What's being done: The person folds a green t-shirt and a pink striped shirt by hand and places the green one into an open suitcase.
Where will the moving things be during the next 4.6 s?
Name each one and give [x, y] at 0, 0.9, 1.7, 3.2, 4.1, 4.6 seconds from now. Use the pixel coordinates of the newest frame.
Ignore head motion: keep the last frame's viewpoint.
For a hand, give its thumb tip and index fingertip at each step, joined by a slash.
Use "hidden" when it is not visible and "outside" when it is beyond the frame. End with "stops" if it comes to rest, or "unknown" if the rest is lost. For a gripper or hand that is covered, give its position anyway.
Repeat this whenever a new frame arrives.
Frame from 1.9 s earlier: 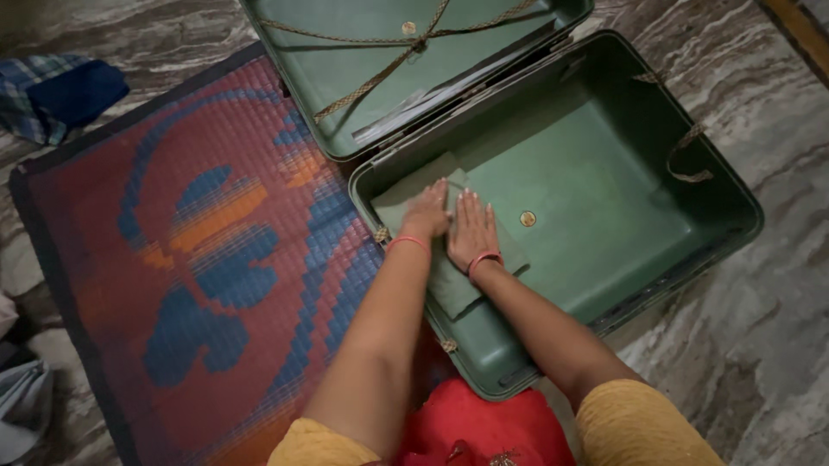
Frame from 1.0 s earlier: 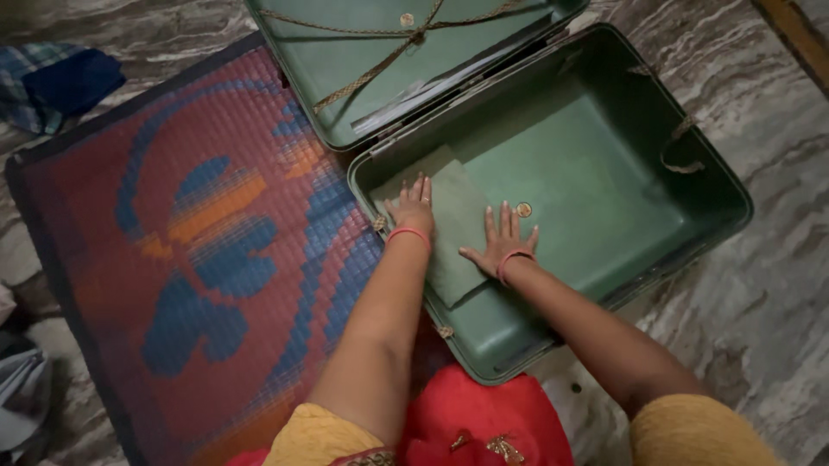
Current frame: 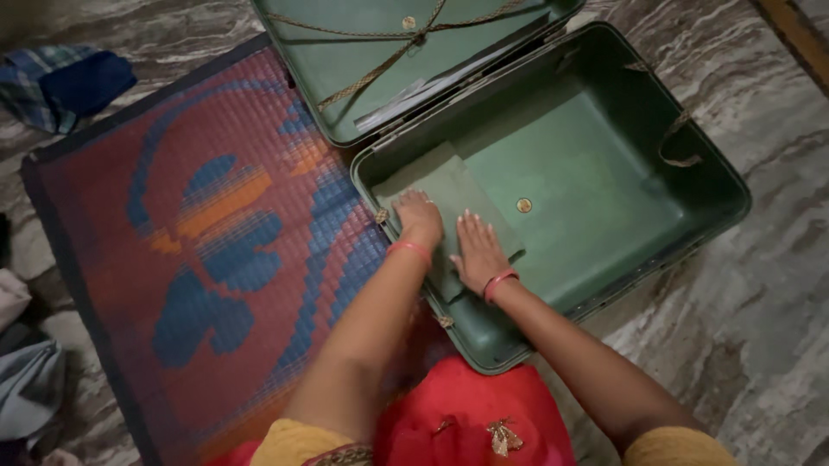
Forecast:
pink and white striped shirt: hidden outside outside outside [287, 346] [280, 314]
left hand: [430, 220]/[417, 191] [403, 277]/[358, 245] [314, 337]/[261, 316] [155, 429]/[158, 411] [8, 427]/outside [260, 333]/[233, 321]
right hand: [453, 258]/[460, 220] [407, 269]/[423, 222] [315, 324]/[317, 278] outside/[108, 432] [359, 256]/[369, 219] [381, 306]/[385, 293]

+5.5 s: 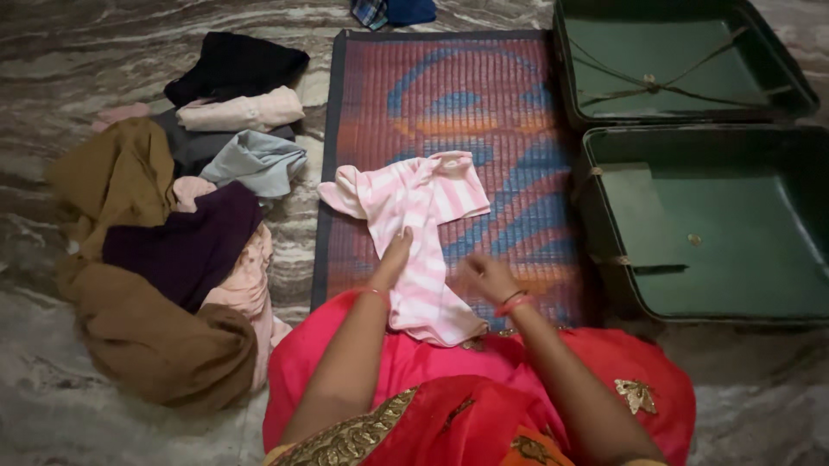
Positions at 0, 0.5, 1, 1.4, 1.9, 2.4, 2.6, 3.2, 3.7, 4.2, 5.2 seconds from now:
pink and white striped shirt: [417, 233] [453, 276] [461, 217] [467, 167] [469, 157] [476, 165] [475, 158] [451, 224] [511, 120] [461, 154] [457, 155]
left hand: [416, 234]/[407, 234] [480, 317]/[469, 323] [449, 268]/[445, 253] [421, 257]/[411, 243] [425, 249]/[420, 241] [413, 243]/[389, 234] [348, 177]/[335, 179] [285, 109]/[291, 106] [273, 187]/[271, 173] [330, 252]/[328, 233] [345, 257]/[338, 265]
right hand: [457, 272]/[461, 270] [489, 257]/[510, 252] [517, 116]/[529, 95] [476, 162]/[478, 155] [431, 263]/[439, 233] [575, 229]/[575, 235] [629, 191]/[625, 192] [631, 136]/[630, 129] [752, 189]/[757, 173] [575, 253]/[583, 254] [561, 263]/[566, 252]

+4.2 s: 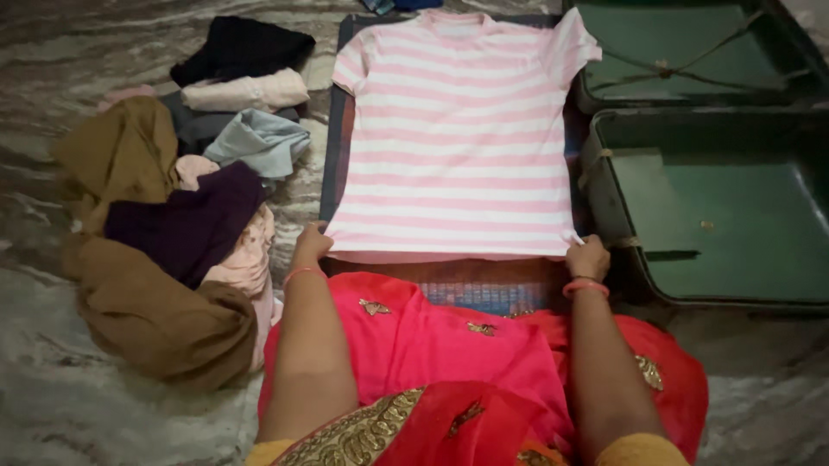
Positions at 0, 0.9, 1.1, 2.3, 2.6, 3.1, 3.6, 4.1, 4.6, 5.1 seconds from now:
pink and white striped shirt: [460, 140] [456, 141] [456, 144] [449, 151] [449, 151] [450, 153] [453, 164] [435, 181] stops
left hand: [328, 238]/[327, 220] [343, 243]/[336, 251] [332, 231]/[327, 235] [377, 200]/[364, 180] [407, 200]/[404, 178] [332, 213]/[315, 212] [360, 238]/[332, 226] [407, 217]/[400, 193] [354, 209]/[342, 189] [396, 209]/[386, 185]
right hand: [573, 240]/[580, 241] [558, 251]/[563, 240] [574, 236]/[574, 232] [506, 208]/[535, 187] [445, 208]/[463, 181] [549, 218]/[576, 205] [556, 247]/[562, 241] [474, 219]/[471, 210] [498, 214]/[526, 192] [464, 210]/[487, 184]

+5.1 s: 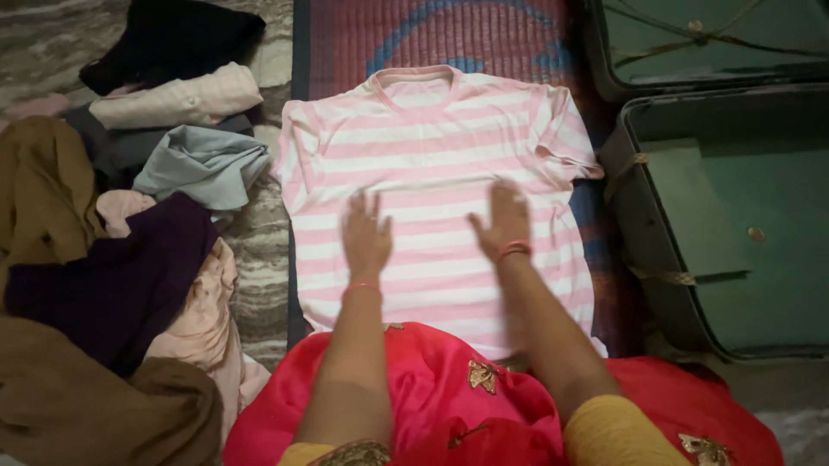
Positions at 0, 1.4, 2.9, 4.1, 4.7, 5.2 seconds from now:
pink and white striped shirt: [437, 207] [436, 209] [442, 245] [479, 247] [474, 238] [487, 235]
left hand: [391, 220]/[377, 192] [312, 225]/[281, 225] [300, 220]/[273, 229] [405, 253]/[394, 230] [423, 214]/[406, 200] [352, 281]/[342, 269]
right hand: [470, 217]/[496, 184] [554, 217]/[565, 206] [540, 206]/[576, 180] [532, 207]/[561, 189] [531, 110]/[544, 111] [485, 274]/[489, 262]

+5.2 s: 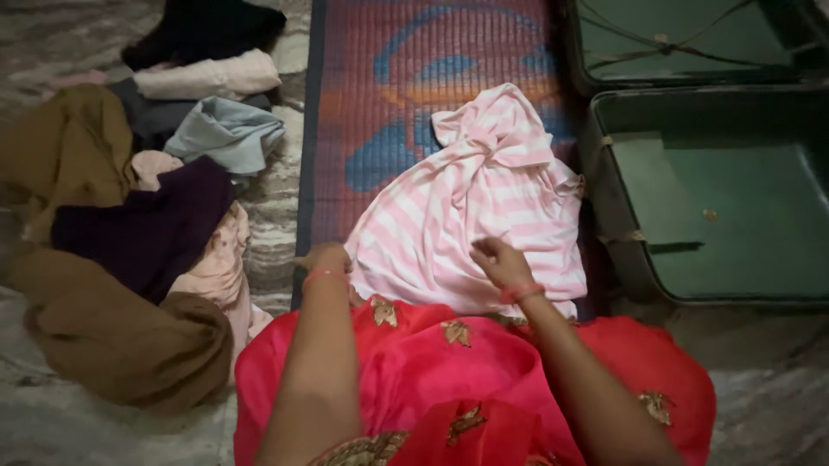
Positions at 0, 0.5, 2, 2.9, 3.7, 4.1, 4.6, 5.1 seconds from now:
pink and white striped shirt: [473, 214] [499, 202] [490, 186] [495, 186] [502, 185] stops
left hand: [352, 263]/[344, 254] [469, 238]/[462, 217] [379, 206]/[384, 194] [429, 220]/[411, 214] [461, 231]/[460, 231] [452, 223]/[450, 209] [461, 230]/[474, 215] [480, 231]/[480, 219]
right hand: [472, 253]/[476, 246] [466, 254]/[472, 220] [595, 186]/[607, 186] [529, 199]/[520, 186] [473, 228]/[480, 195] [498, 208]/[498, 195] [501, 205]/[513, 186] [504, 205]/[506, 210]

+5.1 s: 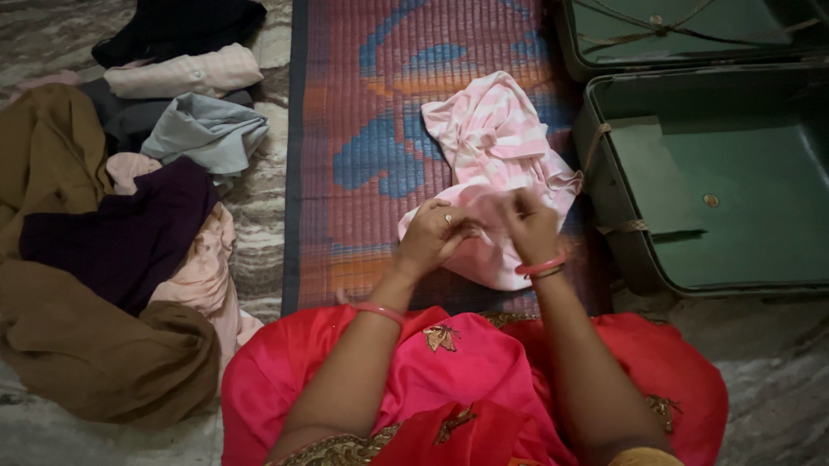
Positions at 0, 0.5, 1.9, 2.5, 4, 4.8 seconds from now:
pink and white striped shirt: [496, 175] [494, 171] [481, 168] [480, 169] [476, 174] [471, 174]
left hand: [474, 232]/[474, 220] [468, 244]/[458, 227] [449, 248]/[431, 230] [445, 239]/[443, 224] [383, 206]/[376, 174] [396, 236]/[398, 220]
right hand: [500, 202]/[502, 206] [506, 213]/[500, 197] [543, 187]/[547, 184] [539, 190]/[544, 184] [525, 196]/[528, 184] [498, 225]/[487, 212]

